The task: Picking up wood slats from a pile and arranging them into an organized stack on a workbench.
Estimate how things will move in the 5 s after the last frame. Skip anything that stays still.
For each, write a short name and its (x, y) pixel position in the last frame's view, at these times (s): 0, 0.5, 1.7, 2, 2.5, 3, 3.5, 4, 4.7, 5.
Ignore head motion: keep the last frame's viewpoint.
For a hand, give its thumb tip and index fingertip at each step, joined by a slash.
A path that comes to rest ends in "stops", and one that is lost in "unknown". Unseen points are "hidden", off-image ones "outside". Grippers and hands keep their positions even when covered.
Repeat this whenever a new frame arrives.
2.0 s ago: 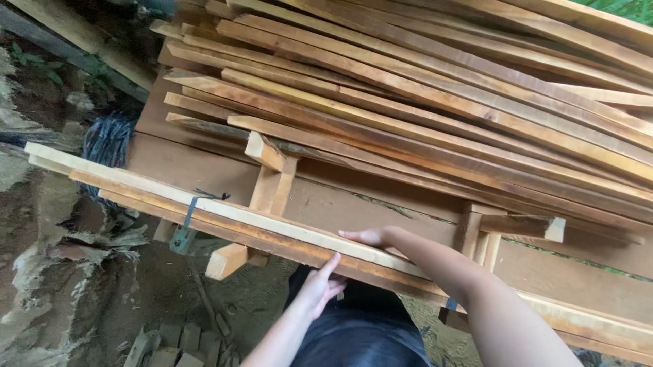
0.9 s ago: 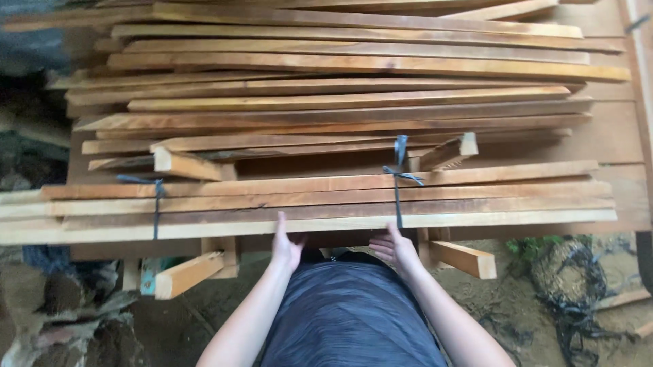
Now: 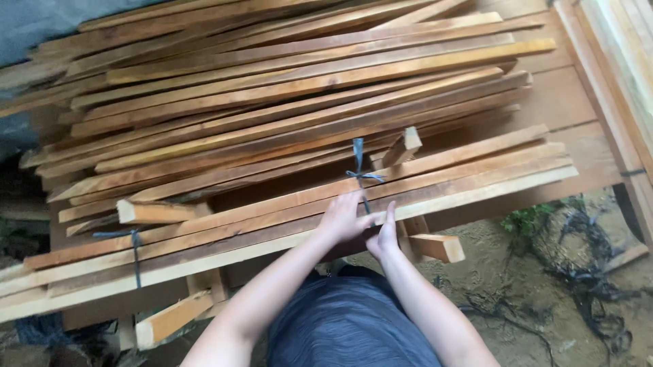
tied bundle of wood slats: (288, 229) (291, 225) (286, 229) (285, 230) (265, 235) (252, 232) (247, 236) (249, 233) (280, 232) (284, 233)
left hand: (375, 216)/(364, 193) (377, 201)/(362, 180) (276, 260)/(276, 217) (283, 261)/(280, 221) (197, 224)/(188, 215) (96, 276)/(122, 300) (111, 272)/(125, 293) (113, 271)/(128, 293) (230, 301)/(240, 314) (216, 263)/(241, 266)
right hand: (399, 201)/(379, 217) (407, 183)/(387, 202) (311, 252)/(299, 207) (313, 252)/(294, 212) (227, 254)/(221, 243) (119, 272)/(125, 242) (110, 269)/(152, 249) (132, 266)/(116, 246) (307, 212)/(333, 196) (311, 216)/(335, 199)

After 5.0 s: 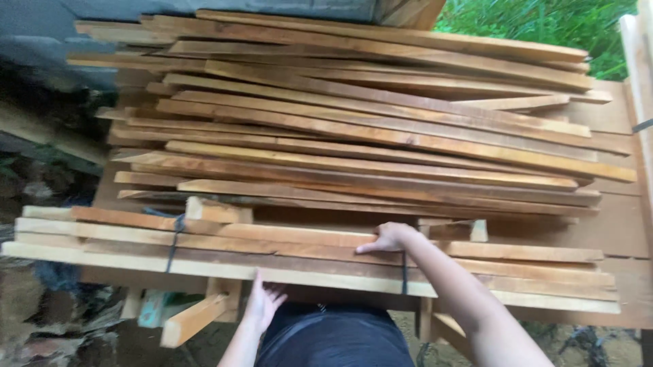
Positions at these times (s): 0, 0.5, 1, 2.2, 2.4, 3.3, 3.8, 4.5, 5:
tied bundle of wood slats: (321, 258) (322, 254) (327, 275) outside outside outside outside outside outside
left hand: (253, 269)/(269, 275) (257, 262)/(271, 258) (249, 278)/(267, 277) outside/(632, 260) outside/(637, 270) outside/(634, 209) outside/(630, 195) outside/(644, 204) outside/(647, 204)
right hand: (357, 253)/(379, 241) (361, 248)/(379, 240) (375, 259)/(391, 246) outside outside outside outside outside outside

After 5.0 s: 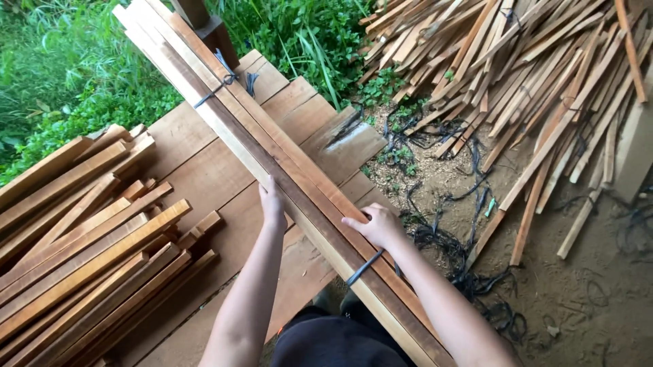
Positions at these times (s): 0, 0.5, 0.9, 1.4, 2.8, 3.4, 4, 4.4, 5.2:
tied bundle of wood slats: (309, 192) (303, 202) (304, 199) (308, 200) (325, 220) (30, 247) stops
left hand: (270, 173)/(262, 177) (291, 202)/(274, 205) (287, 200)/(270, 202) (293, 197)/(273, 202) (357, 263)/(343, 258) (256, 304)/(219, 293) outside outside outside
right hand: (346, 220)/(361, 215) (355, 238)/(365, 237) (355, 233)/(364, 241) (361, 233)/(371, 233) (385, 251)/(399, 248) (312, 286)/(324, 249) outside/(126, 334) outside/(62, 355) outside

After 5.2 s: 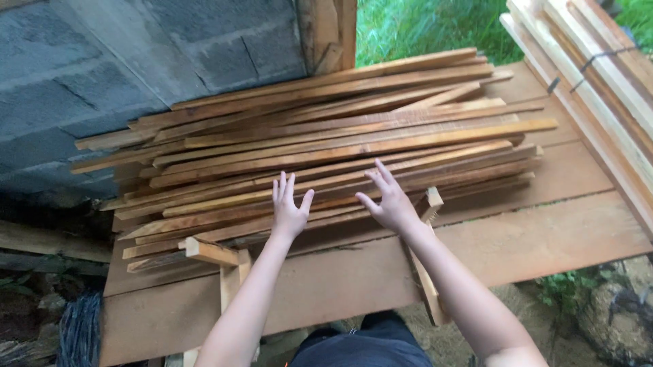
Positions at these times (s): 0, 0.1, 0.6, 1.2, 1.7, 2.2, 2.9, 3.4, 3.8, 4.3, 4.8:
yellowish wood slat: (342, 179) (342, 179) (342, 179) (342, 179) (342, 179) (336, 185) (337, 194) (334, 197) (334, 198) (335, 207) (334, 219)
dark reddish pointed wood slat: (335, 195) (335, 195) (335, 195) (335, 195) (335, 195) (329, 199) (330, 206) (328, 212) (324, 220) (323, 223) (322, 231)
left hand: (312, 193)/(293, 175) (307, 193)/(289, 176) (299, 202)/(282, 189) (306, 226)/(289, 198) (301, 223)/(287, 194) (298, 221)/(287, 194) (293, 222)/(289, 202) (296, 230)/(289, 201) (296, 235)/(289, 203) (296, 237)/(288, 211) (290, 243)/(289, 223)
right hand: (358, 197)/(365, 174) (353, 198)/(359, 174) (355, 195)/(361, 178) (359, 210)/(366, 184) (361, 212)/(364, 177) (363, 210)/(364, 177) (368, 212)/(367, 186) (365, 220)/(365, 186) (362, 225)/(364, 185) (366, 228)/(367, 199) (370, 230)/(366, 208)

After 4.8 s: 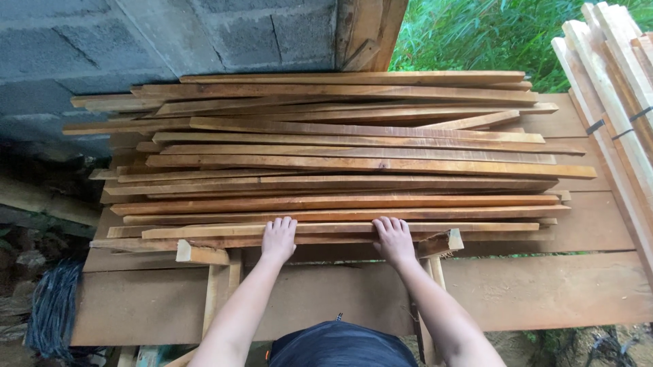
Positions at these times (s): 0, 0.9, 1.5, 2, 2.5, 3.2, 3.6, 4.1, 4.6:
long brown wood slat: (332, 182) (333, 182) (338, 188) (327, 248) (320, 263) (317, 259) (320, 258) (319, 259) (320, 264)
yellowish wood slat: (341, 228) (346, 202) stops
dark reddish pointed wood slat: (326, 240) (337, 215) stops
left hand: (290, 244)/(292, 223) (297, 200)/(288, 179) (284, 200)/(282, 185) (271, 262)/(268, 242) (276, 275)/(275, 260) (278, 269)/(276, 255) (290, 275)/(276, 250) (291, 270)/(277, 249) (284, 267)/(280, 257)
right hand: (375, 244)/(375, 221) (369, 194)/(378, 174) (379, 202)/(385, 182) (383, 255)/(393, 234) (369, 267)/(376, 250) (356, 267)/(358, 252) (351, 259)/(357, 249) (349, 259)/(356, 251) (351, 266)/(360, 257)

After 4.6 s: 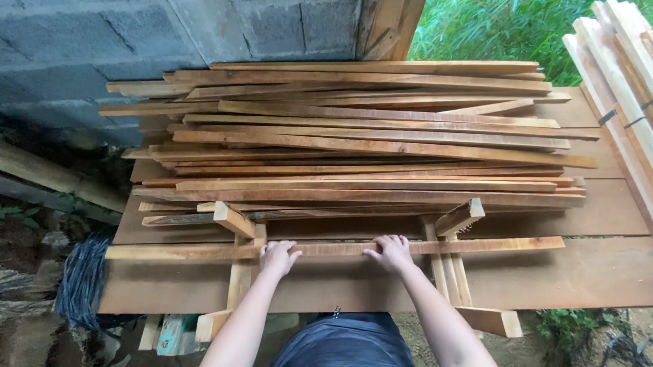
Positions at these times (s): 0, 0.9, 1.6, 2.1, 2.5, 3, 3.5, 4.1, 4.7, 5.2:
long brown wood slat: (335, 249) (331, 304) stops
left hand: (298, 252)/(294, 243) (293, 308)/(287, 294) (295, 305)/(285, 297) (311, 307)/(299, 292) (306, 307)/(302, 289) (314, 309)/(308, 296) (317, 307)/(306, 292) (316, 309)/(307, 296) (313, 305)/(307, 294) (310, 298)/(305, 299)
right hand: (365, 251)/(373, 244) (363, 307)/(377, 296) (356, 305)/(364, 292) (351, 306)/(362, 294) (355, 306)/(362, 294) (351, 307)/(362, 291) (348, 308)/(360, 294) (344, 306)/(352, 294) (344, 304)/(352, 293) (342, 308)/(355, 298)

